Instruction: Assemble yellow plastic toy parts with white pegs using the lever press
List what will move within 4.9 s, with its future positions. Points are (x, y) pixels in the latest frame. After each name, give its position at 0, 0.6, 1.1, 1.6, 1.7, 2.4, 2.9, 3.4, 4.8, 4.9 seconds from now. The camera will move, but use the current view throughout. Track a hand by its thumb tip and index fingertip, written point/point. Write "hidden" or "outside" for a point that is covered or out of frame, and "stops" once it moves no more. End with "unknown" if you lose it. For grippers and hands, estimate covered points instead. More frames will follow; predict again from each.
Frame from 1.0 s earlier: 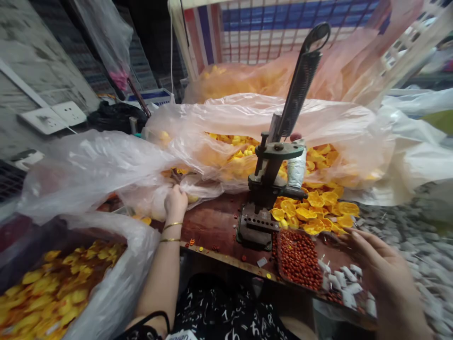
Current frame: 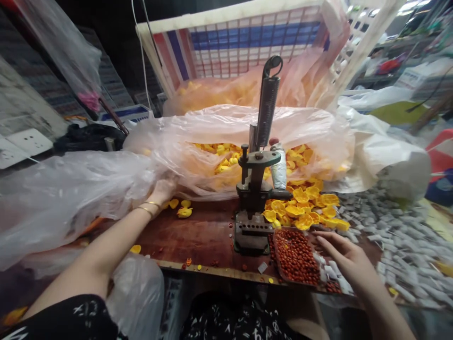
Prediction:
translucent plastic bag: (78, 194) (103, 200) stops
yellow toy shell: (185, 210) (218, 230) (228, 229) (235, 240) (235, 239) (235, 241) (234, 242) (238, 246) (239, 235) (240, 234)
white peg: hidden hidden hidden (323, 222) (305, 221) hidden hidden hidden hidden hidden
left hand: (180, 186)/(180, 183) (223, 229)/(219, 220) (226, 225)/(224, 216) (239, 235)/(230, 223) (239, 235)/(230, 224) (240, 242)/(233, 232) (240, 249)/(238, 232) (238, 238)/(236, 226) (235, 238)/(235, 231) (236, 237)/(238, 232)
right hand: (317, 240)/(313, 235) (319, 247)/(312, 241) (345, 238)/(344, 240) (325, 223)/(325, 227) (301, 223)/(303, 228) (244, 247)/(250, 245) (232, 254)/(239, 235) (234, 259)/(237, 243) (268, 246)/(267, 248) (256, 246)/(253, 246)

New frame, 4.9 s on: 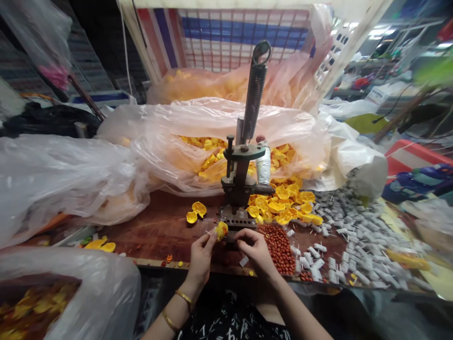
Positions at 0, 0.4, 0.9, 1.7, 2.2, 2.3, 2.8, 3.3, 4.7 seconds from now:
white-wrapped press lever: (263, 161) (263, 161) (263, 161) (278, 149) (263, 163) (261, 167) (263, 154) stops
yellow toy shell: (222, 230) (218, 230) (223, 214) (233, 214) (221, 213) (205, 210) hidden hidden hidden
yellow toy shell: (196, 212) (196, 212) (196, 212) (196, 212) (196, 212) (196, 212) (196, 213) (220, 229) (222, 242)
left hand: (218, 232)/(220, 228) (215, 232)/(221, 230) (228, 219)/(230, 217) (231, 221)/(235, 221) (219, 213)/(221, 211) (196, 214)/(199, 212) (195, 220)/(188, 206) (221, 234)/(218, 221) (218, 232)/(226, 219)
right hand: (238, 241)/(235, 241) (223, 239)/(223, 235) (233, 223)/(231, 224) (280, 129)/(273, 137) (264, 139)/(260, 142) (265, 152)/(259, 154) (272, 174)/(271, 173) (294, 231)/(292, 229) (230, 255)/(223, 249)

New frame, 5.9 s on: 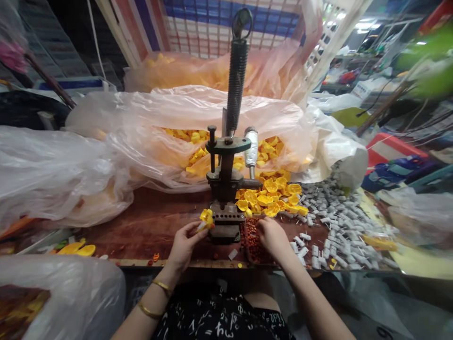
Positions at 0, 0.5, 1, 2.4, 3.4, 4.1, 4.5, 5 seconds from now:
yellow toy shell: hidden hidden hidden hidden (209, 230) (200, 221) (203, 223) (208, 226)
white peg: hidden hidden hidden hidden (252, 220) (218, 225) (198, 227) (202, 230)
left hand: (211, 232)/(208, 223) (207, 228)/(208, 222) (212, 226)/(213, 219) (167, 232)/(165, 220) (210, 243)/(213, 219) (208, 234)/(208, 217) (203, 229)/(202, 219) (205, 230)/(209, 226)
right hand: (257, 231)/(251, 231) (246, 230)/(242, 230) (218, 226)/(218, 226) (252, 196)/(251, 191) (250, 225)/(250, 218) (251, 232)/(245, 231) (252, 232)/(248, 234) (214, 234)/(212, 232)

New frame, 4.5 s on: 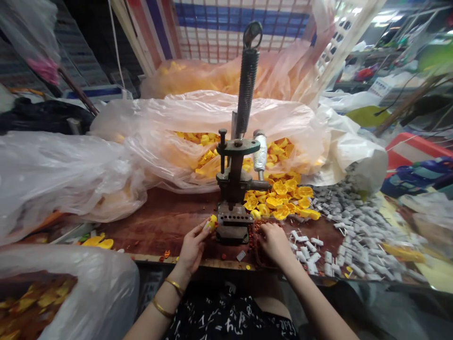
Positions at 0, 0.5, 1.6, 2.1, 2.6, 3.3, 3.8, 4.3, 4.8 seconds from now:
white-wrapped press lever: (260, 151) (260, 151) (268, 134) (259, 153) stops
yellow toy shell: (212, 222) (217, 224) (232, 210) (221, 209) hidden hidden hidden hidden hidden
yellow toy shell: hidden hidden hidden hidden (280, 204) (205, 227) (204, 228) (211, 228) (219, 229)
white peg: (208, 226) (212, 228) (228, 214) (217, 212) hidden hidden hidden hidden hidden
left hand: (212, 227)/(212, 218) (215, 228)/(218, 224) (228, 216)/(232, 216) (221, 211)/(224, 207) (134, 241)/(131, 225) (209, 239)/(203, 218) (205, 241)/(202, 228) (208, 242)/(207, 229) (212, 247)/(220, 237)
right hand: (261, 233)/(257, 234) (224, 233)/(221, 230) (279, 121)/(263, 131) (268, 133)/(256, 145) (275, 202)/(277, 202) (301, 232)/(304, 236) (308, 222)/(306, 221) (218, 241)/(219, 239) (220, 237)/(228, 239)

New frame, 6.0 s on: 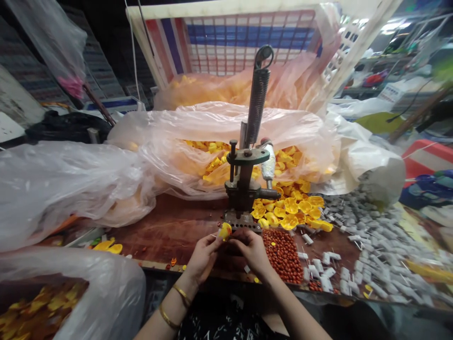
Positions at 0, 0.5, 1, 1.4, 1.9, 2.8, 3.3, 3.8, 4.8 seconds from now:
white-wrapped press lever: (268, 160) (268, 160) (286, 140) (268, 160) stops
yellow toy shell: (225, 230) (235, 217) (235, 215) (102, 248) hidden hidden hidden hidden hidden
white peg: (219, 234) (233, 218) (232, 217) hidden hidden hidden hidden hidden hidden
white peg: hidden hidden hidden hidden hidden hidden (228, 261) (233, 260) (234, 253)
left hand: (224, 236)/(228, 234) (235, 221)/(239, 220) (237, 221)/(238, 221) (134, 248)/(143, 231) (227, 249)/(232, 247) (239, 251)/(235, 235) (232, 255)/(229, 236) (226, 252)/(223, 231) (224, 252)/(235, 230)
right hand: (229, 238)/(232, 239) (273, 184)/(272, 190) (291, 138)/(278, 142) (263, 195)/(263, 194) (262, 203)/(255, 195) (303, 233)/(303, 236) (242, 250)/(241, 249) (237, 265)/(230, 256) (242, 257)/(236, 248)

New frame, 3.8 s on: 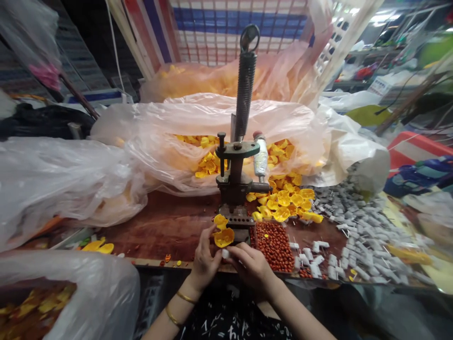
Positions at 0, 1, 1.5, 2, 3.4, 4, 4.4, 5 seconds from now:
yellow toy shell: (223, 231) (228, 232) (213, 226) (215, 225) (231, 212) (224, 212) hidden hidden
white peg: (226, 254) (227, 247) (215, 234) (210, 230) (229, 215) (221, 215) hidden hidden
left hand: (220, 247)/(216, 226) (217, 246)/(227, 225) (218, 238)/(219, 226) (212, 230)/(212, 224) (229, 217)/(233, 214) (227, 214)/(227, 211) (134, 240)/(123, 227) (223, 232)/(217, 219)
right hand: (230, 259)/(222, 250) (235, 251)/(229, 243) (264, 244)/(256, 238) (264, 236)/(263, 237) (273, 147)/(265, 154) (266, 146)/(258, 156) (262, 212)/(259, 208) (246, 237)/(237, 229)

